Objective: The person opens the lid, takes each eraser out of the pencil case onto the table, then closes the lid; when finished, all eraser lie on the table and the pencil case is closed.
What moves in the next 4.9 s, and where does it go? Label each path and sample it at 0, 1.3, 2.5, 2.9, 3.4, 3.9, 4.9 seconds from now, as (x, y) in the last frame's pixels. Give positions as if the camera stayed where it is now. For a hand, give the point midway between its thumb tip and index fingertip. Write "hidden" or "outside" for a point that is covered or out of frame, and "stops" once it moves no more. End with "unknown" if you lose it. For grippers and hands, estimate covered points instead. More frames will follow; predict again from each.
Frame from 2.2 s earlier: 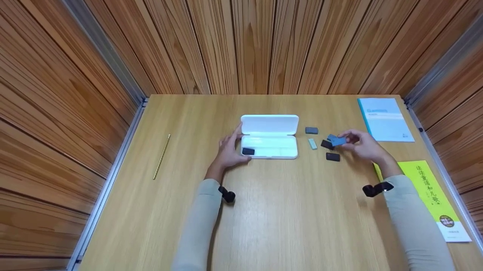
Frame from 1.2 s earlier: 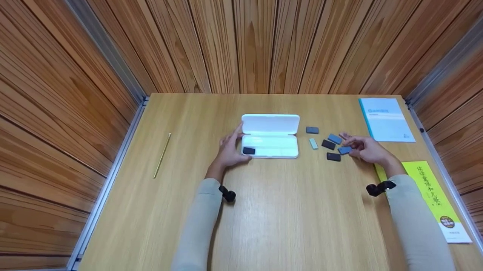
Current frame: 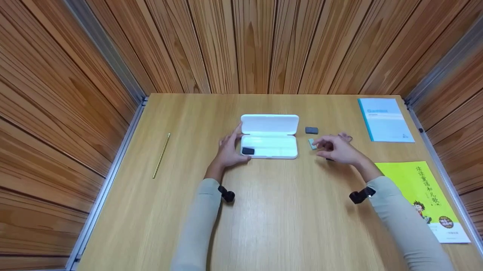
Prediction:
black eraser: (248, 151) (248, 151) (248, 151) (247, 150) (247, 150) (248, 150) (273, 148)
right hand: (318, 150) (264, 152) (254, 152) (254, 151) (255, 152) (255, 152) (280, 149)

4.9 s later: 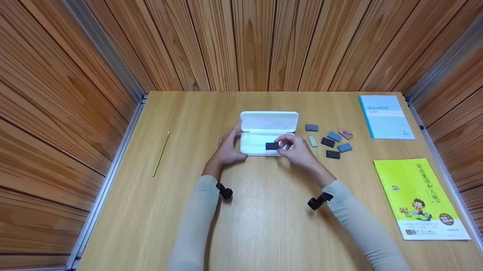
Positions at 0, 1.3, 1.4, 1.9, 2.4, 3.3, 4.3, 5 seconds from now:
black eraser: (272, 146) (309, 154) stops
right hand: (279, 147) (316, 152) (316, 153) (316, 153) (315, 148) (302, 125) (295, 119) (292, 123)

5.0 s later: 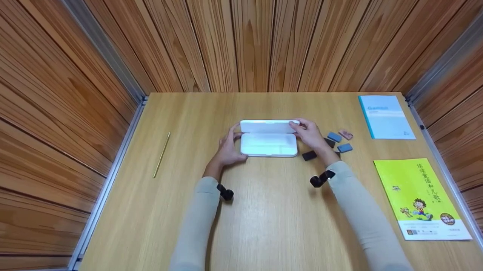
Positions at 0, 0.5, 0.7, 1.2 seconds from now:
right hand: (292, 123) (291, 129) (291, 134) (290, 144)

